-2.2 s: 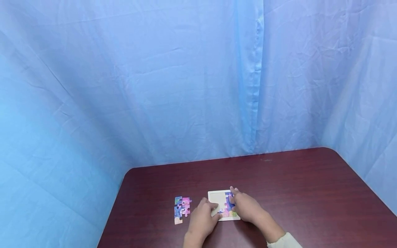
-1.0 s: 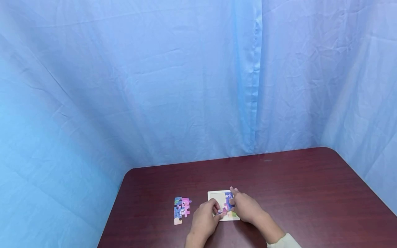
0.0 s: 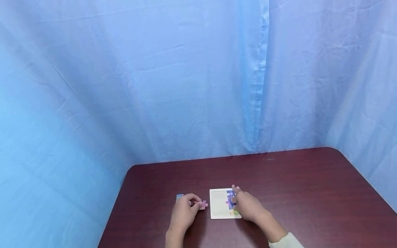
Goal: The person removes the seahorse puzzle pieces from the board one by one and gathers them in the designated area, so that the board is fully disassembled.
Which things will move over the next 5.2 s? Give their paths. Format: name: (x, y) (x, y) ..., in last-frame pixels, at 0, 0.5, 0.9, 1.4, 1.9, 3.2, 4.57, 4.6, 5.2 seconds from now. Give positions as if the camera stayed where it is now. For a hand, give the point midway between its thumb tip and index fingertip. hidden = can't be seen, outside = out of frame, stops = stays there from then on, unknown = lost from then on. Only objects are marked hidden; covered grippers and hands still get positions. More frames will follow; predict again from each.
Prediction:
pink puzzle piece: (203, 205) (193, 212) (190, 214) stops
left hand: (204, 202) (193, 208) (190, 209) (187, 209) (194, 201) (225, 199) (231, 195) stops

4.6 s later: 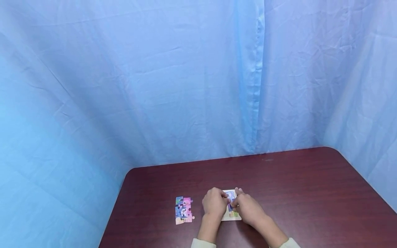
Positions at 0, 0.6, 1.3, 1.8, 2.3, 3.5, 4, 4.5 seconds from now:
purple corner puzzle piece with white spots: (231, 196) (228, 196) (218, 197) (209, 198) (198, 200) stops
left hand: (231, 197) (230, 196) (219, 198) (209, 198) (199, 200) (197, 198) (218, 203) (231, 200)

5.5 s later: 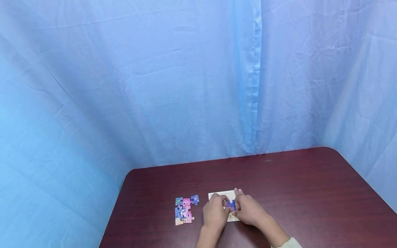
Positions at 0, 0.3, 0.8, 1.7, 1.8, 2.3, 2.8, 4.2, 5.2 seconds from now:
blue-purple puzzle piece with pink tab: (231, 205) (231, 205) (227, 200) (209, 206) (207, 207) (198, 210) stops
left hand: (232, 204) (231, 204) (228, 200) (210, 199) (208, 200) (199, 205) (197, 206) (229, 209) (235, 210)

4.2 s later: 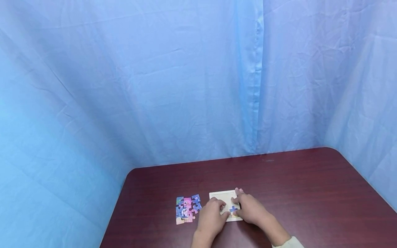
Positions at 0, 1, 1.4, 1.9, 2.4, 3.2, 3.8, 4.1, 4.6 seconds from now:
yellow-green and blue corner puzzle piece: (234, 211) (234, 212) (234, 212) (235, 212) (213, 211) (195, 223) (200, 220) stops
left hand: (230, 208) (236, 209) (236, 208) (236, 207) (217, 208) (198, 216) (203, 213) stops

